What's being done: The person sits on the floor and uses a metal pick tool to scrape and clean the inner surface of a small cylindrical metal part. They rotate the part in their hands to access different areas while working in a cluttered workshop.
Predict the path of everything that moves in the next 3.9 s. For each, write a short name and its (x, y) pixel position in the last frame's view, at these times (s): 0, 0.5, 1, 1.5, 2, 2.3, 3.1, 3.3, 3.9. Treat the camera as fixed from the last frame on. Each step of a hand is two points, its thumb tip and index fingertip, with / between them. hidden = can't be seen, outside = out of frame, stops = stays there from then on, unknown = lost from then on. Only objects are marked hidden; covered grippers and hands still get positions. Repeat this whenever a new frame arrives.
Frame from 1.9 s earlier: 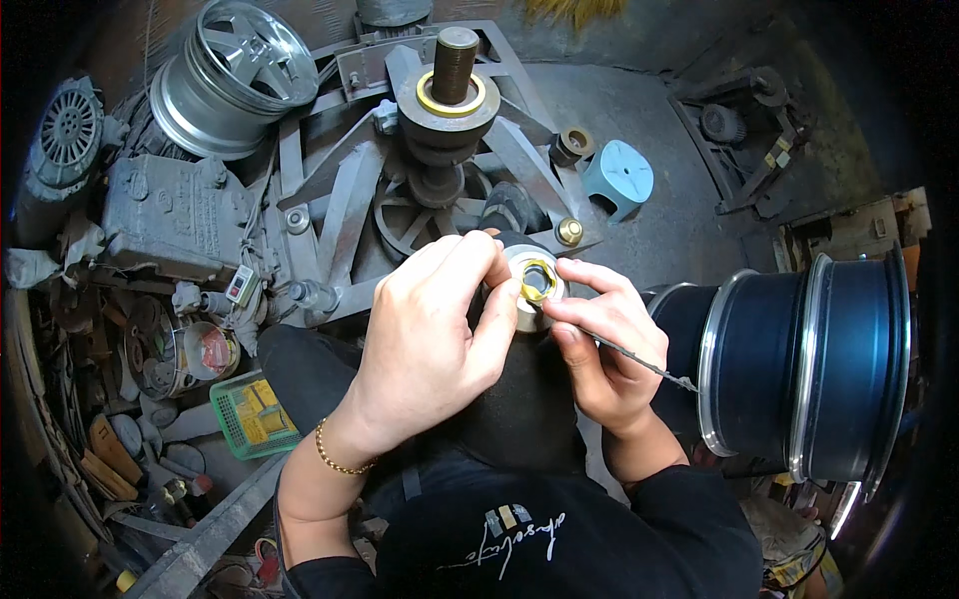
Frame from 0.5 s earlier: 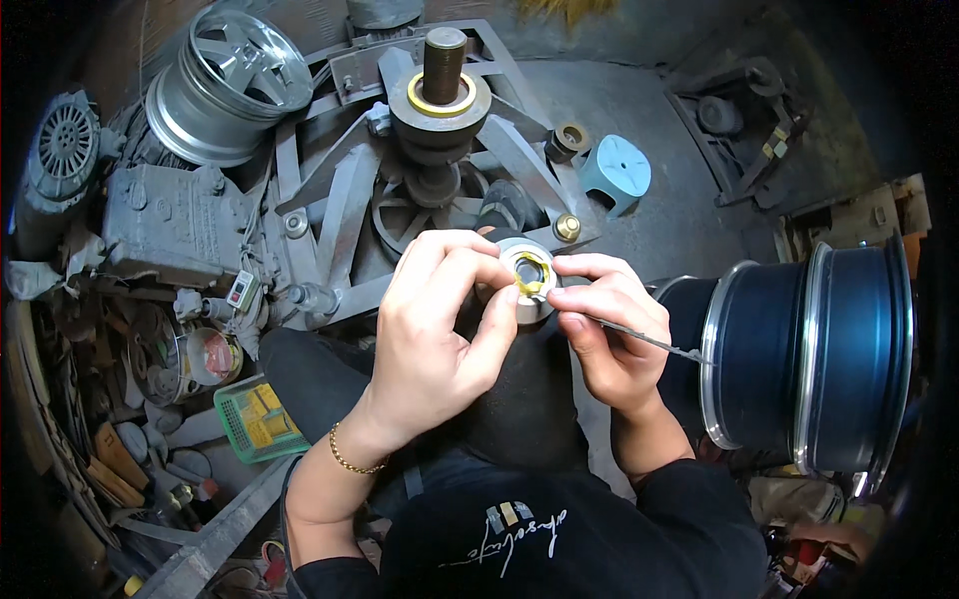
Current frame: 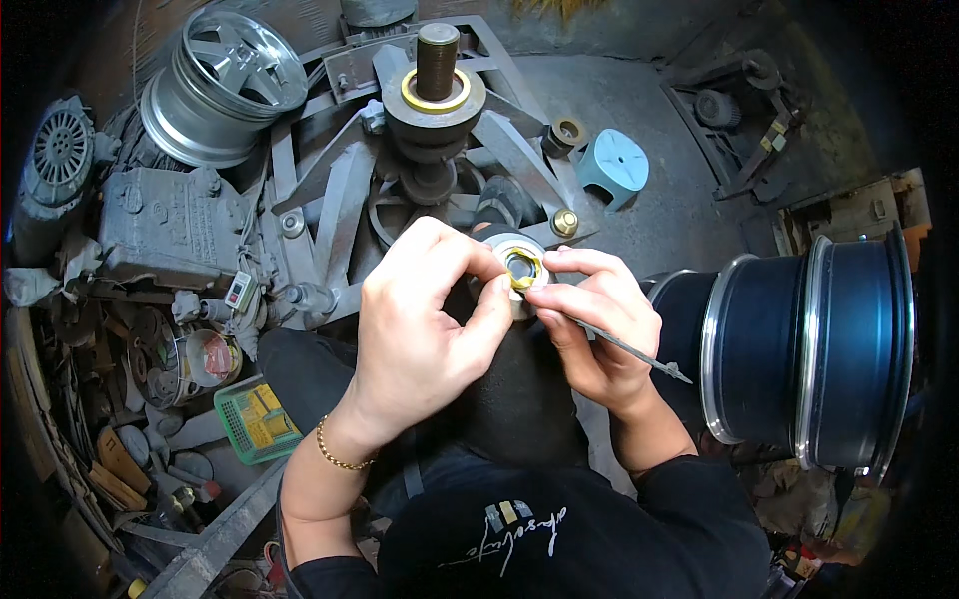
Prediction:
thin flat metal pick tool: (617, 344) (627, 325) (622, 332) (620, 342) (621, 335) (621, 333) (621, 334) (618, 337) (622, 323)
left hand: (492, 282)/(489, 272) (490, 280)/(484, 264) (524, 326)/(492, 225) (525, 325)/(486, 234) (528, 323)/(484, 235) (526, 321)/(485, 239) (528, 315)/(478, 240) (529, 316)/(482, 244) (521, 333)/(496, 231)

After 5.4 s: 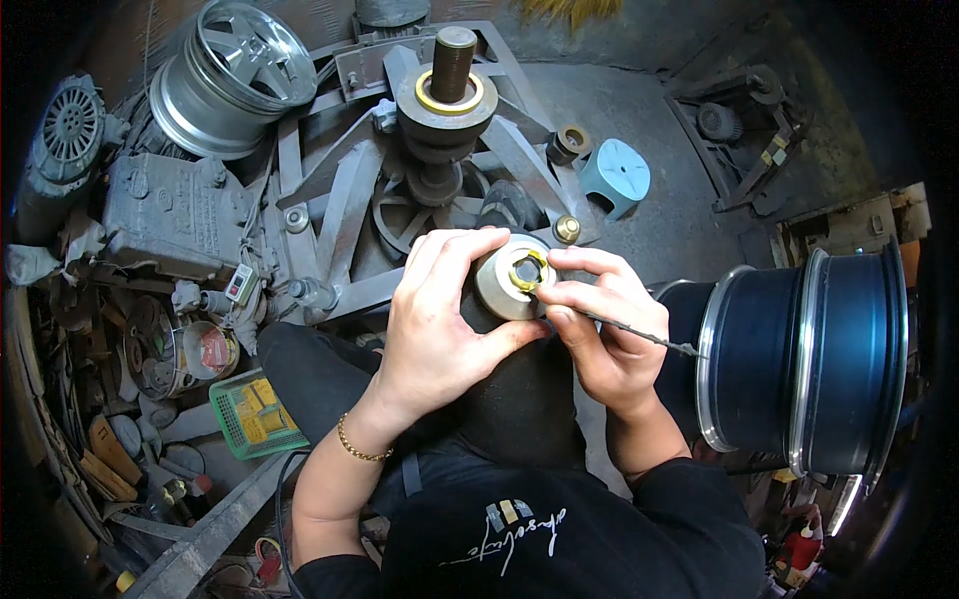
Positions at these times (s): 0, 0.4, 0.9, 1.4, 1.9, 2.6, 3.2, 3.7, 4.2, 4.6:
small conical metal part with yellow-rimmed hole: (517, 276) (519, 277) (518, 281) (522, 278) (522, 277) (514, 276) (515, 295) (526, 292) (522, 290) (547, 314)
thin flat metal pick tool: (625, 328) (627, 331) (661, 334) (648, 348) (600, 338) (607, 311) (654, 261) (445, 454) (338, 404) (428, 399)
left hand: (529, 326)/(500, 240) (527, 326)/(503, 240) (537, 329)/(498, 244) (504, 301)/(508, 270) (490, 291)/(496, 277) (478, 289)/(481, 237) (547, 351)/(498, 242) (529, 448)/(484, 384) (269, 425)/(342, 365) (484, 379)/(458, 343)
right hand: (543, 311)/(544, 285) (541, 311)/(542, 285) (575, 320)/(575, 297) (566, 326)/(570, 296) (532, 325)/(536, 304) (538, 313)/(538, 291) (602, 290)/(580, 290) (509, 436)/(520, 395) (492, 353)/(522, 229) (509, 339)/(548, 242)

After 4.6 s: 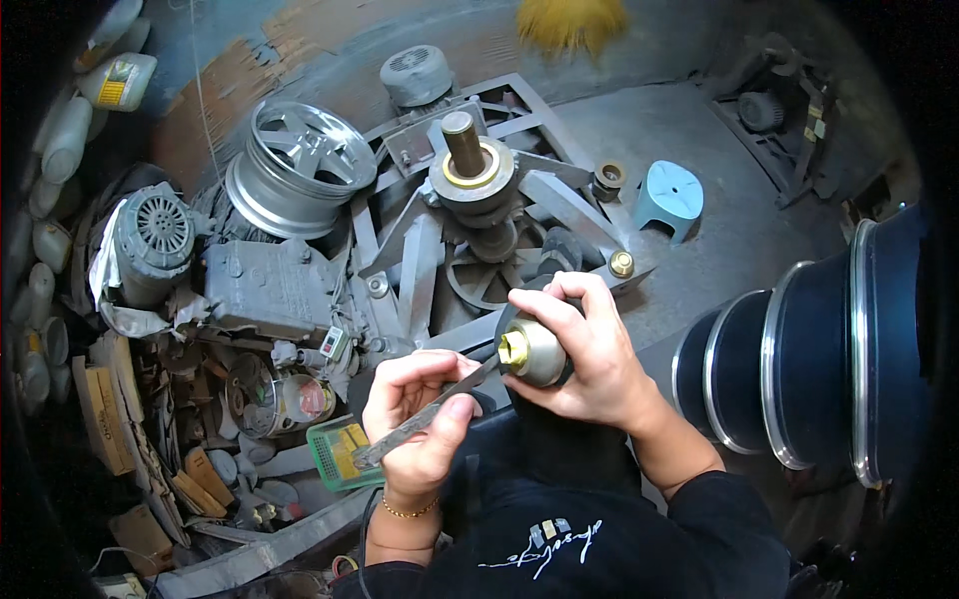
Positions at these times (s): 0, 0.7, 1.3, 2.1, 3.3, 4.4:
small conical metal part with yellow-rimmed hole: (530, 352) (523, 347) (518, 332) (514, 334) (514, 321) (516, 321)
thin flat metal pick tool: (426, 415) (427, 405) (449, 408) (463, 401) (446, 379) (453, 385)
left hand: (465, 401)/(451, 377) (486, 377)/(474, 358) (509, 371)/(484, 349) (514, 371)/(485, 355) (500, 354)/(480, 342) (512, 356)/(489, 343)
right hand: (519, 375)/(518, 295) (511, 382)/(513, 311) (508, 393)/(519, 302) (508, 420)/(531, 310) (523, 420)/(525, 287) (521, 420)/(530, 294)

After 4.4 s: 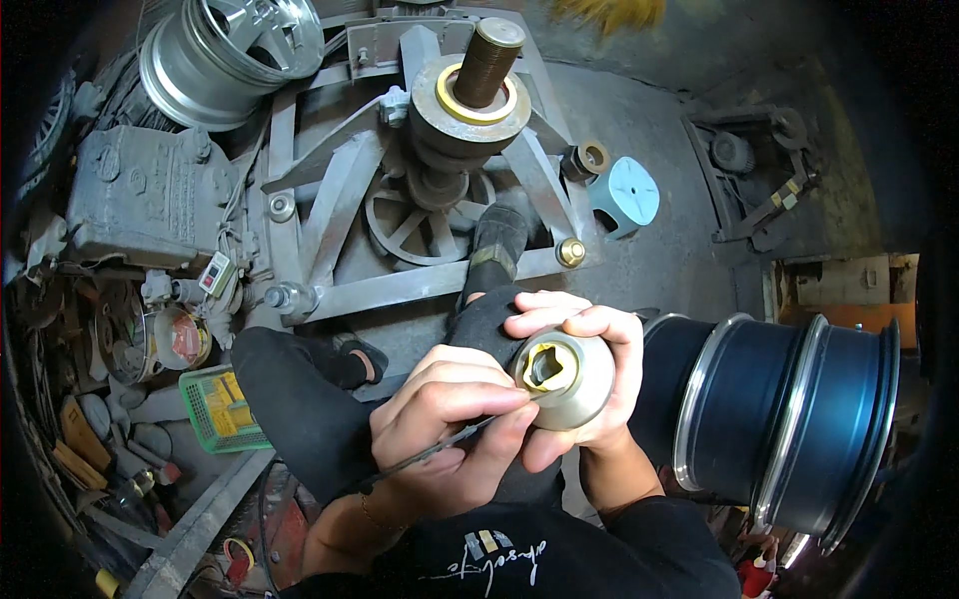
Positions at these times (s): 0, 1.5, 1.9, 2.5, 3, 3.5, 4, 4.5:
small conical metal part with yellow-rimmed hole: (563, 376) (564, 368) (564, 368) (562, 363) (562, 365) (561, 366) (566, 359) (575, 344)
thin flat metal pick tool: (442, 443) (429, 406) (427, 403) (410, 402) (448, 422) (451, 438) (448, 424) (451, 422)
left hand: (530, 409)/(512, 395) (513, 395)/(497, 382) (516, 388)/(502, 378) (501, 402)/(483, 385) (516, 408)/(505, 384) (516, 405)/(509, 391) (513, 392)/(506, 383) (520, 383)/(513, 377)
right hand: (516, 478)/(568, 325) (533, 479)/(557, 310) (530, 480)/(558, 309) (543, 479)/(555, 304) (538, 481)/(554, 306) (539, 481)/(550, 309) (566, 478)/(557, 297) (623, 407)/(558, 272)

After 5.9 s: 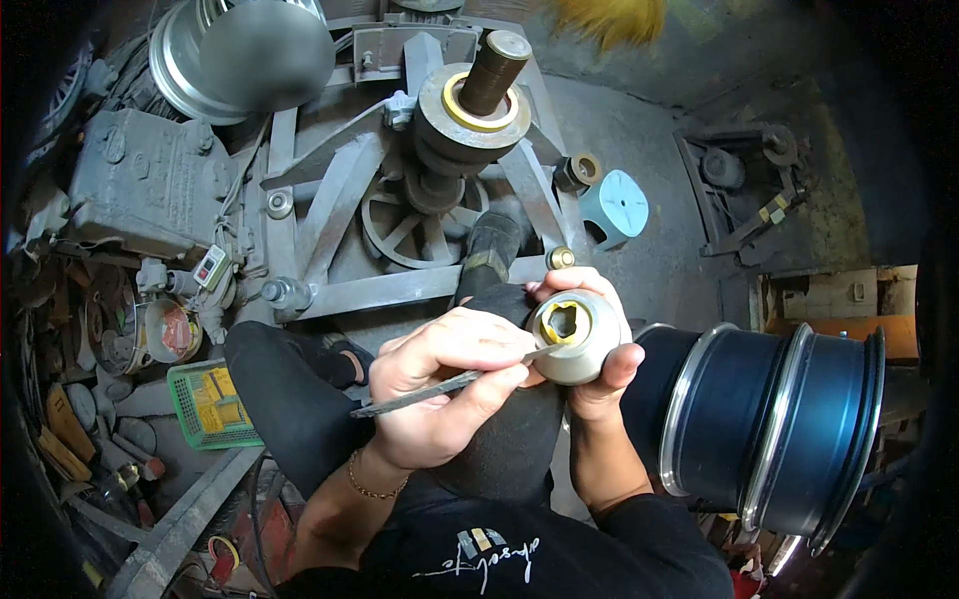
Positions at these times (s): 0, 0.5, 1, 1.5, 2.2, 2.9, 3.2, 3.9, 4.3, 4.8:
small conical metal part with yellow-rimmed hole: (572, 334) (567, 333) (559, 330) (557, 327) stops
left hand: (518, 369)/(509, 354) (524, 365)/(518, 350) (521, 366)/(514, 354) (510, 363)/(509, 352) (501, 358)/(495, 344) (504, 350)/(496, 339) (501, 355)/(495, 341) (505, 360)/(499, 345) (505, 357)/(499, 342) (509, 353)/(500, 335)
right hand: (647, 361)/(542, 277) (639, 376)/(568, 263) (560, 408)/(566, 263) (576, 399)/(551, 263) (596, 362)/(538, 251) (587, 376)/(539, 254) (585, 373)/(538, 253) (582, 378)/(542, 261) (567, 384)/(542, 258) (584, 371)/(544, 253)

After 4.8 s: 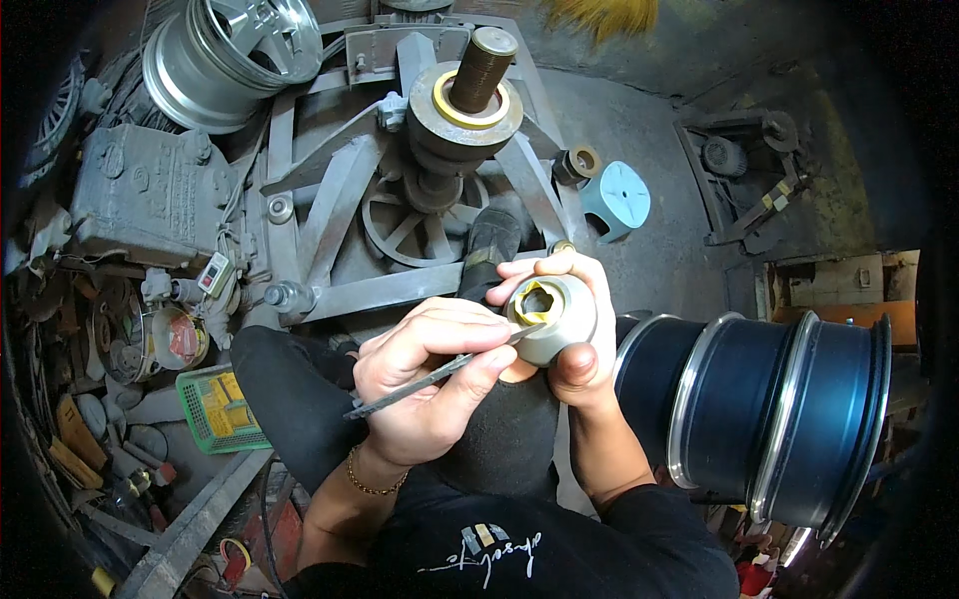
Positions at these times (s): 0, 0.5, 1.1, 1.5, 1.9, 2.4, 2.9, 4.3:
thin flat metal pick tool: (439, 374) (438, 372) (437, 351) (446, 375) (443, 381) (441, 374) stops
right hand: (577, 367)/(538, 249) (585, 355)/(531, 244) (559, 368)/(540, 245) (506, 419)/(548, 273) (543, 423)/(544, 266) (573, 384)/(535, 256) (573, 380)/(532, 258) (621, 361)/(543, 262)

